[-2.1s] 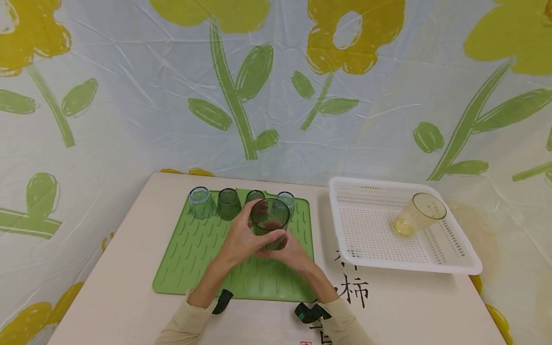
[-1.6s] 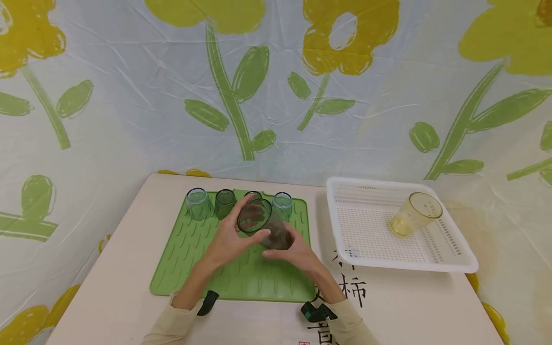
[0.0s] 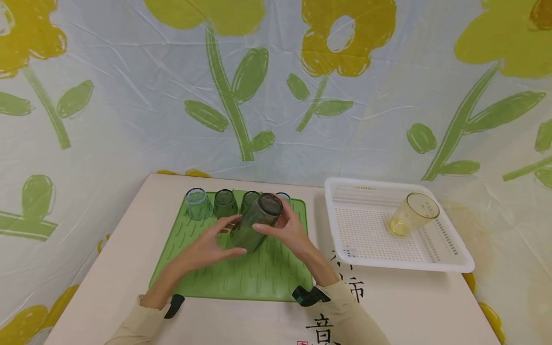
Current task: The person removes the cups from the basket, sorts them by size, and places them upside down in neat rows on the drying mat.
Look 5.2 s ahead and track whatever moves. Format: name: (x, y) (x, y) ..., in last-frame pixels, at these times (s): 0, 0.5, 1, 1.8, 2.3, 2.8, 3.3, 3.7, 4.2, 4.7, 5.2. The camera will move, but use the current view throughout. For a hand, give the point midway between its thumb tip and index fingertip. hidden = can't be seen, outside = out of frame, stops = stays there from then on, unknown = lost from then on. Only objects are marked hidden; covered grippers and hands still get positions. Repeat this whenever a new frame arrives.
large dark gray glass: (255, 223) (246, 225) (236, 231) (225, 243) (224, 249) stops
left hand: (243, 234) (218, 226) (199, 223) (183, 222) stops
right hand: (261, 211) (250, 213) (234, 222) (220, 237) (218, 243) (223, 241) (241, 230) (261, 223) (290, 214) (322, 205) (355, 200)

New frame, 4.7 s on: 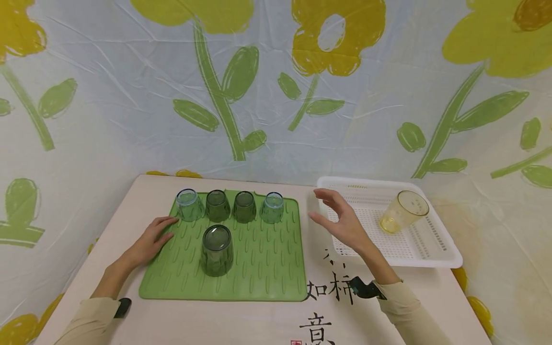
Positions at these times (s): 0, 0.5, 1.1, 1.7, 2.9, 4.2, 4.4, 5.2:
large yellow glass: (404, 212) (404, 212) (404, 212) (404, 212) (401, 212) (403, 215) (400, 213) (388, 216)
left hand: (174, 228) (174, 228) (174, 228) (174, 228) (174, 228) (179, 225) (183, 221) (204, 207)
right hand: (315, 204) (347, 199) (381, 197) (412, 193) (414, 207) (408, 204) (405, 204) (391, 207)

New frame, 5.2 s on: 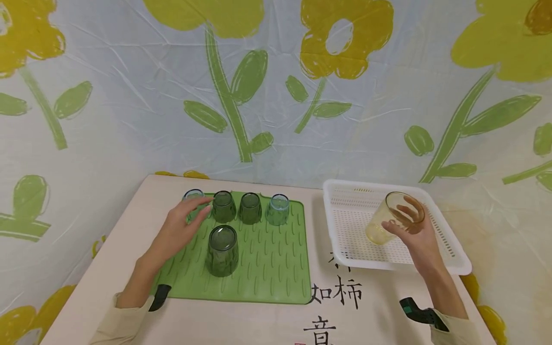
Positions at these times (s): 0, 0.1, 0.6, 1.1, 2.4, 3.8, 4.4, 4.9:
large yellow glass: (394, 218) (392, 217) (379, 217) (356, 215) (307, 225) (309, 238) (294, 239) (284, 244)
left hand: (211, 207) (215, 205) (241, 205) (273, 212) (316, 222) (294, 238) (288, 249) (281, 253)
right hand: (398, 210) (395, 210) (382, 211) (358, 210) (305, 230) (326, 237) (308, 229) (289, 237)

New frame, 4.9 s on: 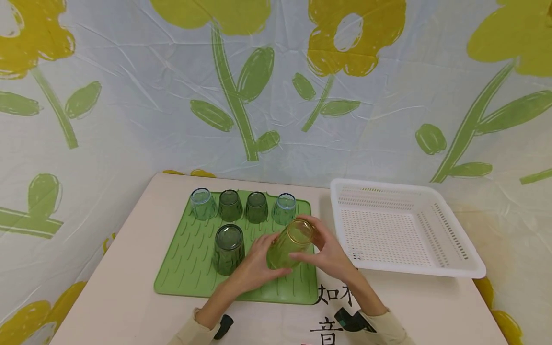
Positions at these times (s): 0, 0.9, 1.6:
left hand: (287, 253) (288, 250) (283, 229)
right hand: (295, 237) (293, 241) (324, 222)

